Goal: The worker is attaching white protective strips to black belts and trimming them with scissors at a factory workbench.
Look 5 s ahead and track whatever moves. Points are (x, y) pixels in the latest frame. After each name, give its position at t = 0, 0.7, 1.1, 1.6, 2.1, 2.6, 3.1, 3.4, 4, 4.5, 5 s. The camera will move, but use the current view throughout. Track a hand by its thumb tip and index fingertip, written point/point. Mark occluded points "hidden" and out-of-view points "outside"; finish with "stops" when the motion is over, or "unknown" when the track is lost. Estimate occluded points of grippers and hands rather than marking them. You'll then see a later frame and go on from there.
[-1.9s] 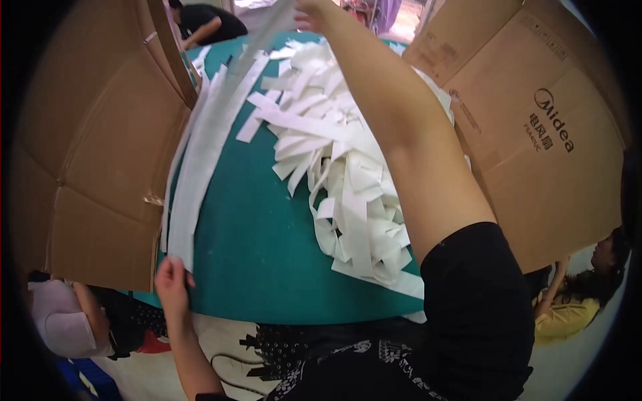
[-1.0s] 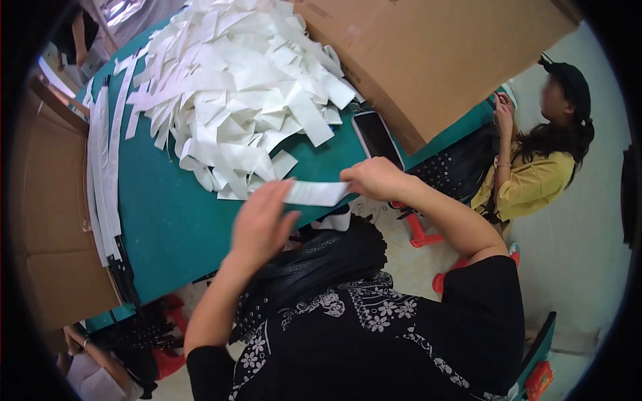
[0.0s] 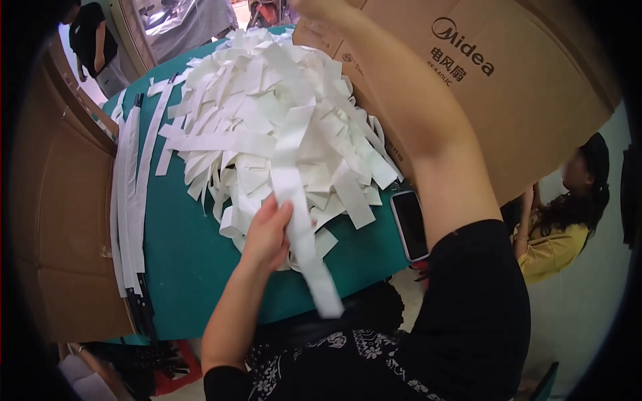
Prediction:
white fabric sleeve: (294, 130) (317, 178) (336, 154) (333, 143) (326, 138) (335, 156) (356, 160) (373, 154) (390, 151) (392, 156) (393, 159)
black belt with eyelets: hidden hidden hidden hidden hidden hidden hidden hidden (354, 274) (346, 276) (339, 213)
left hand: (290, 202)/(296, 192) (337, 150)/(337, 156) (321, 21)/(324, 26) (280, 46)/(248, 35) (328, 195)/(320, 202) (349, 258)/(348, 262) (360, 263)/(361, 268) (380, 287)/(373, 282) (337, 297)/(336, 281) (337, 304)/(330, 299) (346, 216)/(355, 222)
right hand: outside/(292, 3) (371, 290)/(378, 288) (380, 262)/(378, 266) (365, 223)/(354, 226) (347, 226)/(350, 233) (349, 238)/(345, 244) (348, 244)/(347, 245) (358, 221)/(355, 224) (399, 206)/(396, 211) (372, 226)/(354, 230) (356, 248)/(345, 246)

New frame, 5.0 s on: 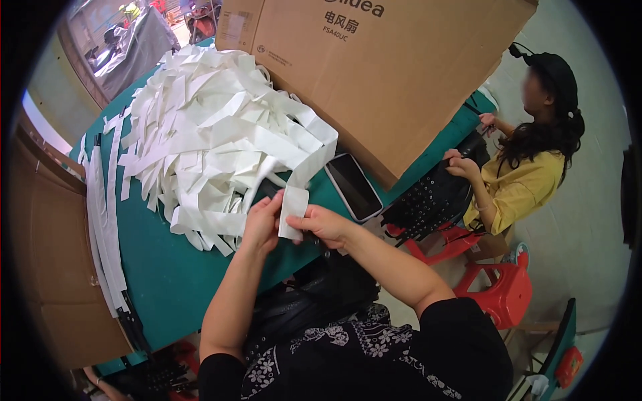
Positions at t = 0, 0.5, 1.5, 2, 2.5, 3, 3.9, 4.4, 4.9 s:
white fabric sleeve: (321, 130) (324, 134) (315, 131) (313, 136) (306, 148) (276, 172) (289, 185) (287, 199) (140, 63)
black belt with eyelets: (269, 190) (258, 236) (270, 243) (265, 256) (260, 275) (263, 294) (257, 316) (232, 295) (138, 249)
left hand: (276, 192)/(288, 196) (258, 246)/(271, 249) (271, 248)/(281, 256) (282, 253)/(277, 261) (262, 276)/(272, 283) (272, 293)/(281, 294) (257, 316)/(263, 318) (229, 303)/(237, 309) (117, 186)/(138, 192)
right hand: (286, 218)/(278, 219) (293, 177)/(292, 188) (274, 212)/(273, 207) (264, 229)/(264, 230) (261, 234)/(259, 229) (260, 272)/(259, 269) (253, 297)/(252, 293) (236, 266)/(236, 261) (112, 90)/(128, 95)

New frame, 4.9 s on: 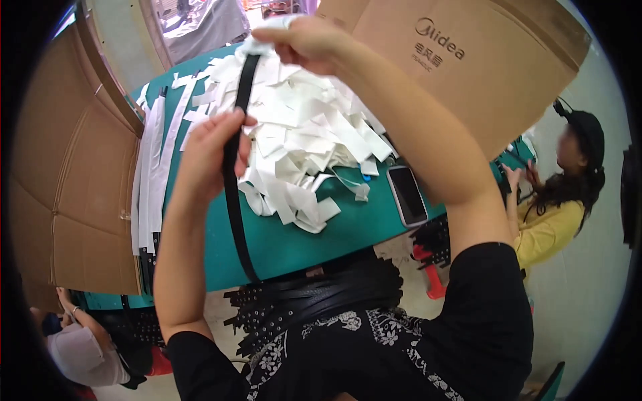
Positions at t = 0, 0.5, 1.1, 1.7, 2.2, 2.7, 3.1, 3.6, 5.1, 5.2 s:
white fabric sleeve: (288, 25) (318, 140) (322, 193) (302, 212) (299, 222) (309, 215) (315, 219) (315, 222) (306, 238) (306, 237)
black belt with eyelets: (232, 175) (243, 225) (243, 286) (237, 318) (233, 319) (230, 305) (230, 314) (234, 315) (230, 314) (226, 315)
left hand: (238, 112)/(254, 126) (238, 234)/(246, 254) (229, 297)/(234, 315) (229, 334)/(234, 338) (239, 327)/(241, 331) (218, 318)/(223, 327) (222, 324)/(228, 332) (229, 317)/(235, 321) (227, 320)/(230, 326) (223, 321)/(226, 325)
right hand: (253, 34)/(266, 45) (269, 183)/(266, 184) (255, 262)/(251, 251) (239, 309)/(237, 302) (235, 311)/(234, 303) (239, 290)/(237, 278) (235, 301)/(233, 290) (235, 306)/(234, 298) (235, 307)/(235, 302) (235, 310)/(234, 304)

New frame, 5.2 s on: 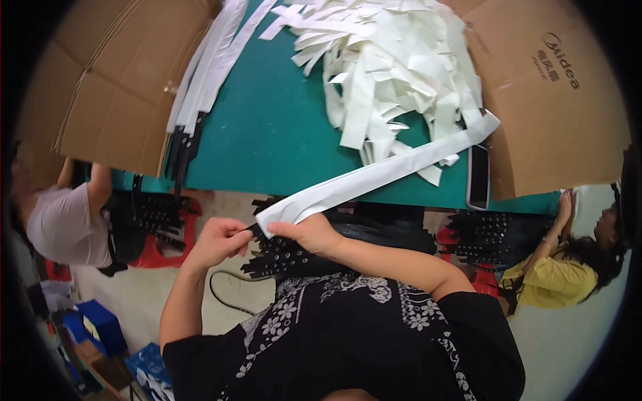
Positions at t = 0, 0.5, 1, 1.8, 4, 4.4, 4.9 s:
white fabric sleeve: (381, 172) (378, 162) (419, 44) (411, 48) (428, 60) (423, 60) (425, 67)
black belt with eyelets: (255, 230) (238, 254) (378, 129) (370, 125) (387, 150) (385, 153) (375, 157)
left hand: (249, 235)/(250, 241) (242, 254)/(241, 264) (389, 112)/(394, 124) (364, 135)/(370, 147) (384, 156)/(389, 170) (386, 160)/(391, 175) (377, 173)/(382, 188)
right hand: (271, 227)/(270, 220) (462, 98)/(455, 94) outside (387, 104)/(385, 117) (397, 128)/(400, 149) (399, 130)/(404, 151) (392, 138)/(403, 159)

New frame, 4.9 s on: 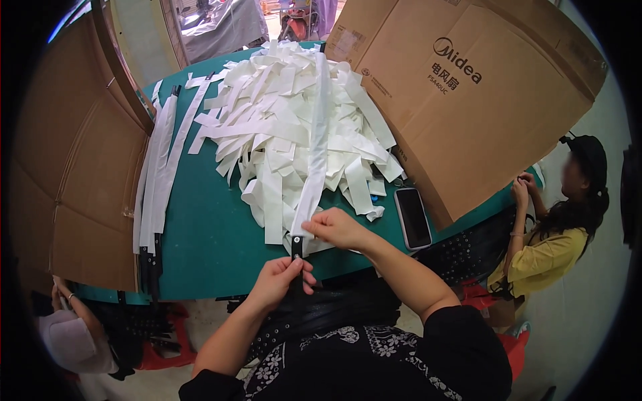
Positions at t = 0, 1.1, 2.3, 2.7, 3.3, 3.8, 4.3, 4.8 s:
white fabric sleeve: (318, 148) (257, 174) (159, 171) stops
black belt with eyelets: (297, 246) (255, 174) (158, 181) stops
white fabric sleeve: hidden (269, 129) (307, 133) (304, 130) (301, 164) (312, 182) (328, 192) (339, 187)
left hand: (301, 260)/(310, 271) (201, 277)/(206, 275) (280, 217)/(275, 217) (343, 187)/(324, 172) (318, 193)/(319, 199) (325, 232)/(319, 239) (324, 278)/(325, 282) (339, 284)/(332, 286)
right hand: (304, 227)/(322, 240) (305, 73)/(300, 76) (356, 146)/(361, 140) (324, 137)/(322, 137) (339, 194)/(336, 205) (328, 261)/(324, 265) (327, 261)/(321, 265) (339, 271)/(333, 273)

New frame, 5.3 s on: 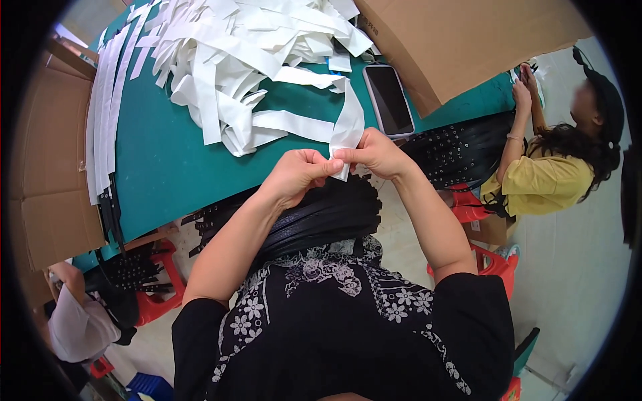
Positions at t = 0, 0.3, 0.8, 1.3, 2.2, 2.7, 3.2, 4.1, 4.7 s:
white fabric sleeve: (316, 79) (315, 80) (310, 75) (310, 91) (306, 72) (305, 73) (310, 75) (253, 102) (291, 127)
black belt with eyelets: hidden hidden (306, 193) (225, 201) (251, 173) (253, 188) (243, 191) (201, 239) (220, 267)
left hand: (340, 166)/(330, 173) (373, 198)/(366, 190) (296, 204)/(304, 191) (210, 228)/(196, 213) (235, 183)/(250, 171) (230, 212)/(238, 196) (225, 212)/(233, 195) (198, 246)/(205, 250) (209, 269)/(216, 276)
right hand: (338, 153)/(335, 155) (360, 113)/(353, 112) (359, 94)/(351, 97) (333, 127)/(322, 133) (341, 103)/(332, 97) (331, 97)/(323, 94) (303, 112)/(300, 111) (203, 209)/(205, 202) (227, 256)/(226, 252)

